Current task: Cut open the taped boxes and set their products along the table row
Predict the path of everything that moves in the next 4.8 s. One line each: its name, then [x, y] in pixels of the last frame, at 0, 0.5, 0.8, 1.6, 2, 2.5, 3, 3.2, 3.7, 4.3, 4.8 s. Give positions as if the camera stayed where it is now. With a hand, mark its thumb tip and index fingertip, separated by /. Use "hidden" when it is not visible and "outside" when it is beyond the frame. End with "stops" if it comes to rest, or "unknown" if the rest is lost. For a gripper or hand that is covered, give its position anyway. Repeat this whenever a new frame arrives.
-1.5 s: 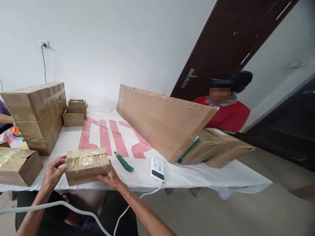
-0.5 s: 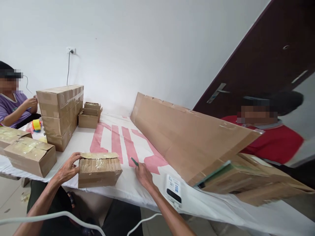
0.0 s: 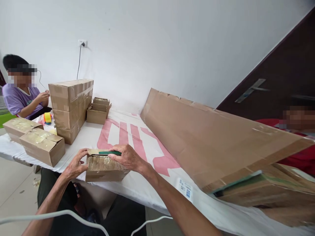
small taped cardboard box: [106, 167] [107, 166] [109, 166] [110, 165] [111, 164] [109, 162] [105, 159] stops
green utility knife: [108, 153] [102, 152] [111, 152] [148, 149] [141, 167] [150, 171] stops
left hand: [89, 166]/[93, 155] [88, 166]/[94, 155] [89, 166]/[96, 155] [91, 163]/[97, 154] [92, 164]/[99, 151] [94, 158]/[94, 144] [93, 144]/[91, 138] [90, 143]/[89, 138] [99, 174]/[100, 173] [99, 166]/[101, 169] [101, 172]/[101, 175]
right hand: [110, 155]/[106, 155] [104, 153]/[107, 154] [113, 154]/[115, 153] [148, 149]/[149, 151] [141, 166]/[138, 165] [116, 172]/[115, 166] [103, 178]/[103, 166] [103, 178]/[101, 165] [104, 170]/[103, 170] [103, 165]/[102, 167] [102, 171]/[105, 176]

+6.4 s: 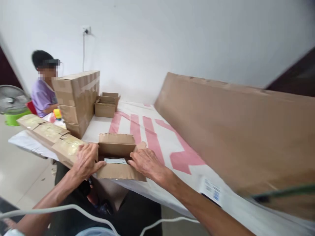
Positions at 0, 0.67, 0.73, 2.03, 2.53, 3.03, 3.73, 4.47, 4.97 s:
green and white packet: [115, 161] [109, 162] [111, 161] [119, 125] [118, 122] [117, 123] [121, 107] [116, 92] [108, 116]
left hand: [103, 162]/[97, 154] [103, 170]/[97, 160] [102, 170]/[97, 159] [119, 135]/[117, 132] [120, 135]/[115, 133] [118, 137]/[115, 131] [121, 122]/[120, 114] [110, 102]/[111, 94] [103, 119]/[105, 116]
right hand: [128, 160]/[131, 161] [122, 163]/[118, 162] [123, 163]/[120, 160] [116, 124]/[112, 123] [116, 121]/[111, 121] unknown

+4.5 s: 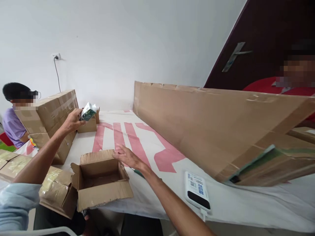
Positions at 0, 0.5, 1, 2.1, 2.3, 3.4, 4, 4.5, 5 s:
small taped cardboard box: [101, 178] [109, 173] [111, 152] [90, 128] [87, 132] stops
green utility knife: [138, 172] [138, 172] [138, 172] [142, 171] [142, 173] [123, 175] [96, 180] [79, 186] [116, 174]
green and white packet: [88, 113] [91, 133] [94, 129] hidden hidden hidden hidden hidden hidden
taped cardboard box: [57, 191] [57, 191] [57, 191] [57, 191] [57, 191] [101, 185] [106, 187] stops
left hand: [86, 123]/[86, 115] [88, 137]/[89, 133] [98, 124]/[97, 125] [89, 138]/[90, 128] [77, 161]/[86, 144] [73, 185]/[77, 180] [81, 192]/[85, 179] [81, 193]/[85, 179] [78, 192]/[83, 177]
right hand: [112, 156]/[113, 145] [124, 150]/[123, 145] [127, 136]/[128, 133] [138, 171]/[137, 167] [140, 176]/[140, 173] [126, 168]/[123, 173] [106, 174]/[102, 175] [90, 178]/[95, 184] [120, 168]/[126, 171]

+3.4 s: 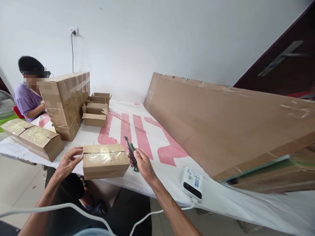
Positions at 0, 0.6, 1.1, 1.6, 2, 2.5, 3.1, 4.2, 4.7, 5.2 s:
green utility knife: [132, 153] [107, 152] [90, 155] [125, 151] [144, 141] [141, 158] hidden hidden hidden hidden
taped cardboard box: [105, 161] [109, 163] [110, 164] [109, 163] [109, 163] [110, 161] [108, 158] [111, 161] [115, 163] [119, 161]
purple tissue pack: hidden hidden hidden hidden hidden [104, 160] [104, 160] [97, 160] [101, 158] [112, 146]
left hand: [84, 155]/[86, 153] [90, 162]/[93, 153] [89, 163]/[93, 153] [86, 162]/[91, 152] [89, 159]/[94, 148] [95, 172]/[93, 140] [91, 150]/[90, 138] [98, 171]/[91, 148] [101, 172]/[95, 147] [105, 164]/[102, 143]
right hand: [134, 149]/[128, 154] [115, 150]/[111, 152] [100, 151]/[104, 157] [128, 149]/[132, 152] [146, 144]/[142, 145] [139, 157]/[139, 155] [132, 151]/[132, 141] [101, 163]/[108, 161] [110, 158]/[115, 152] [125, 142]/[127, 139]

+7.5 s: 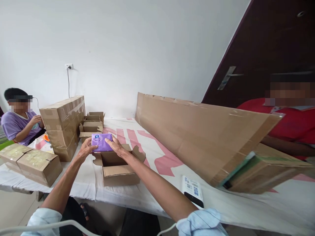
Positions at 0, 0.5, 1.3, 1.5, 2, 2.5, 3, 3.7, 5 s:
green utility knife: hidden hidden [156, 184] [156, 184] [156, 184] hidden hidden [144, 175] [123, 168]
taped cardboard box: [120, 167] [120, 167] [121, 167] [122, 165] [123, 171] [121, 176] [104, 150] [94, 141] [93, 143]
purple tissue pack: [102, 142] [102, 143] [86, 132] [93, 146] [95, 144] [97, 140] [101, 135] hidden hidden
taped cardboard box: [40, 167] [40, 167] [40, 167] [40, 167] [40, 167] [40, 167] [40, 167] [40, 167] [99, 179]
left hand: [99, 146]/[95, 139] [99, 146]/[94, 140] [87, 137]/[81, 129] [92, 149]/[87, 141] [94, 147]/[91, 140] [95, 142]/[93, 138] [104, 166]/[107, 154] [93, 148]/[96, 138] [81, 166]/[83, 163]
right hand: [105, 140]/[106, 135] [104, 141]/[105, 137] [126, 159]/[121, 153] [128, 156]/[124, 146] [135, 159]/[137, 160] [132, 160]/[137, 166] [116, 147]/[118, 149] [144, 176]/[146, 173] [127, 173]/[126, 180]

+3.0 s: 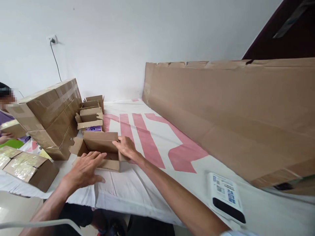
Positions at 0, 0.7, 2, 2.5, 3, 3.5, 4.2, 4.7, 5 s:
green utility knife: hidden [151, 171] [122, 175] [122, 167] [125, 169] [126, 170] [97, 185] [86, 183] [84, 183]
taped cardboard box: [98, 150] [87, 138] [86, 141] stops
taped cardboard box: [31, 171] [31, 171] [96, 184] [99, 189] [100, 192] [101, 193] stops
left hand: [100, 171]/[103, 154] [87, 146]/[89, 134] [70, 176]/[74, 169] [72, 185]/[75, 177] [74, 191]/[74, 185] [77, 191]/[80, 180] [77, 198]/[82, 182] stops
right hand: [115, 142]/[117, 145] [152, 173]/[153, 169] [128, 186]/[127, 190] [122, 179]/[123, 180] [124, 182]/[124, 178] [125, 182]/[125, 177] [99, 192]/[97, 190] [89, 186]/[88, 189] [87, 185]/[86, 187]

